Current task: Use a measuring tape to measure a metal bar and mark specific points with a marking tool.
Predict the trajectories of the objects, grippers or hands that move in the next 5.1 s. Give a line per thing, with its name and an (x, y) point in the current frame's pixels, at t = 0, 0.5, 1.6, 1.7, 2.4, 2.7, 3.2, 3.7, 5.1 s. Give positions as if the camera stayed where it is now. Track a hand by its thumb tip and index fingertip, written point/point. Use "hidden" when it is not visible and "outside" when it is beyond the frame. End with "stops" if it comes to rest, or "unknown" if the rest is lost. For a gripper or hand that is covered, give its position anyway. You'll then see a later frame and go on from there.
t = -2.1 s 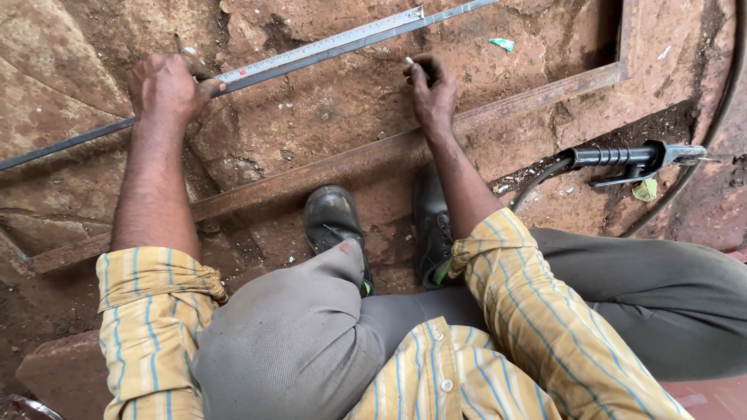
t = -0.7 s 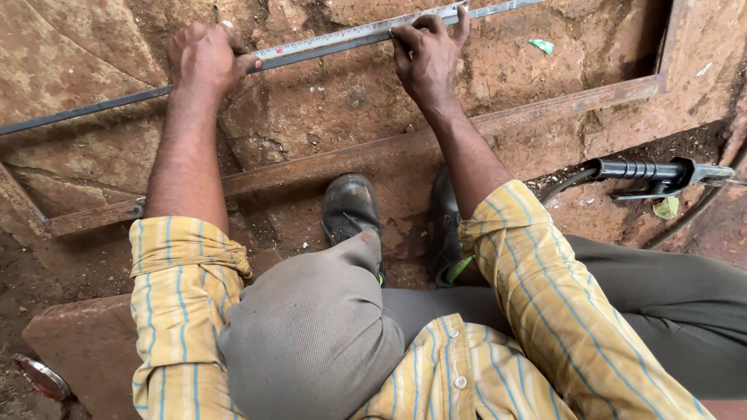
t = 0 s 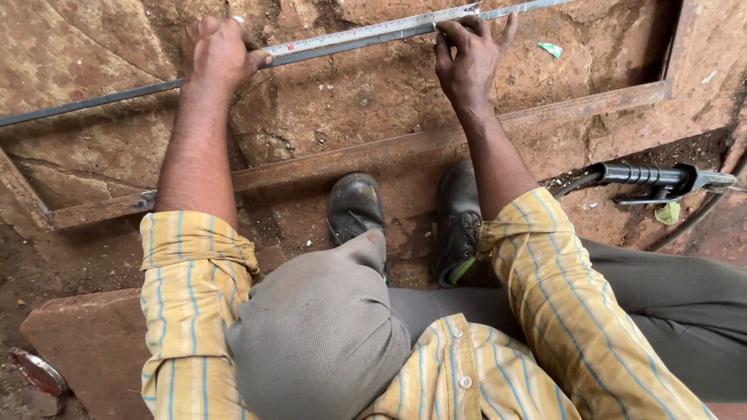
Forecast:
steel measuring tape: (357, 33) (357, 31) (361, 31) (362, 31) (307, 23) (294, 48) (302, 53) (303, 51) (298, 60)
small white chalk stick: (435, 26) (437, 22) hidden hidden (439, 79) (447, 76) (452, 76) (417, 36) (371, 53)
left hand: (262, 58)/(246, 46) (264, 59)/(247, 48) (264, 59)/(248, 48) (265, 59)/(247, 49) (215, 68)/(200, 54) (199, 79)/(184, 65) (205, 89)/(193, 74) (204, 80)/(190, 66) (204, 89)/(191, 75)
right hand: (439, 31)/(437, 22) (446, 20)/(439, 21) (459, 49)/(454, 54) (454, 52)/(450, 56) (440, 96)/(435, 83) (448, 95)/(444, 82) (455, 85)/(455, 64) (419, 45)/(416, 37) (373, 63)/(370, 53)

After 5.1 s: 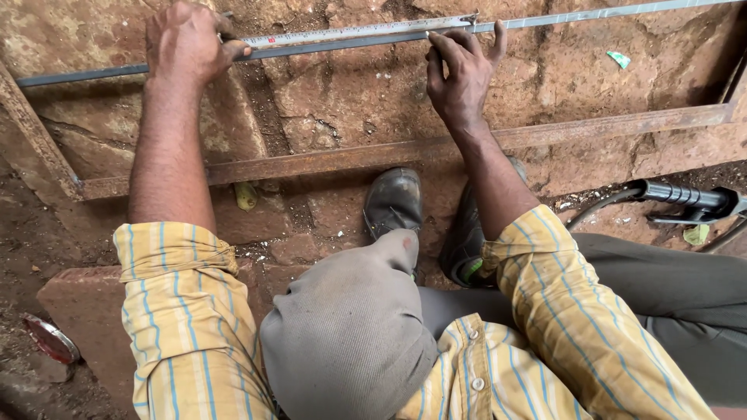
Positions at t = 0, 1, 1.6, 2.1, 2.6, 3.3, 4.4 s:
small white chalk stick: (428, 35) (434, 31) (445, 67) (452, 78) (457, 73) (458, 74) (455, 38)
right hand: (429, 46)/(428, 35) (439, 42)/(435, 29) (451, 74)/(450, 69) (452, 79)/(455, 74) (463, 76)/(462, 71) (461, 79)/(463, 77) (460, 38)/(460, 36)

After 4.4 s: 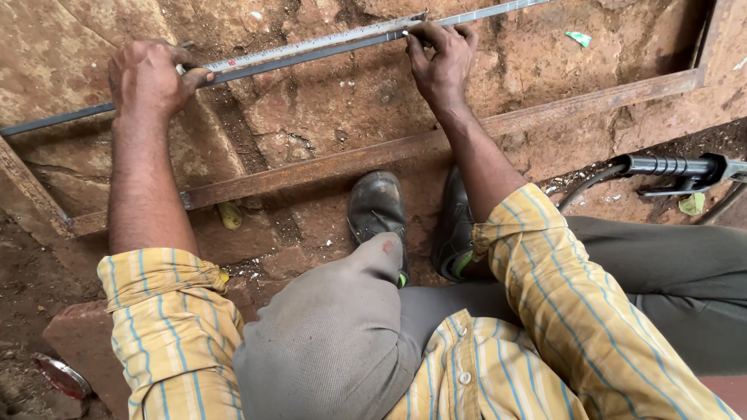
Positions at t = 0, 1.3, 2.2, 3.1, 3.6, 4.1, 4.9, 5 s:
steel measuring tape: (303, 45) (275, 54) (271, 49) stops
small white chalk stick: (406, 34) (389, 22) (318, 48) (351, 36) (348, 36) hidden hidden hidden
left hand: (204, 82)/(187, 64) (167, 93)/(151, 78) (171, 82)/(152, 70) (173, 82)/(153, 67) (175, 82)/(155, 69) (174, 80)/(154, 65) (169, 79)/(152, 64) (168, 76)/(153, 60)
right hand: (411, 34)/(411, 31) (392, 10)/(388, 5) (330, 46)/(325, 45) (359, 39)/(354, 30) (353, 40)/(348, 29) (355, 53)/(346, 55) (367, 68)/(344, 30) (366, 68)/(342, 32)

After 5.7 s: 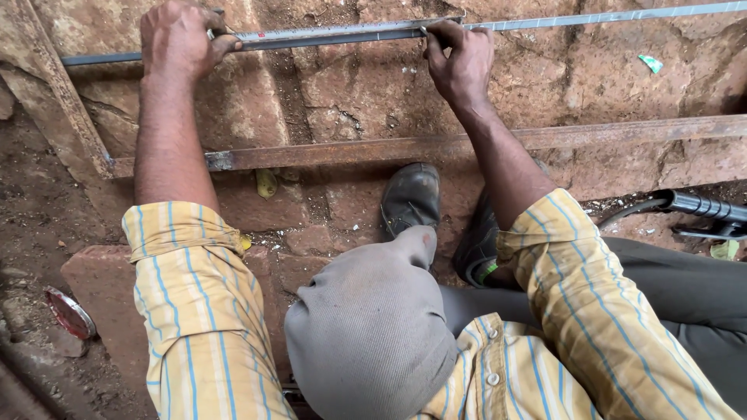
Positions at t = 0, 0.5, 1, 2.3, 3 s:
steel measuring tape: (335, 30) (338, 31) (335, 32) (337, 32) (294, 10)
small white chalk stick: (424, 30) hidden hidden hidden (422, 130)
left hand: (236, 51)/(220, 33) (235, 48)/(222, 31) (235, 49)/(221, 29) (237, 50)/(223, 33) (145, 46)/(135, 28)
right hand: (430, 30)/(426, 28) (432, 51)/(424, 25) (426, 77)/(410, 31) (426, 50)/(424, 62) (376, 171)/(417, 128)

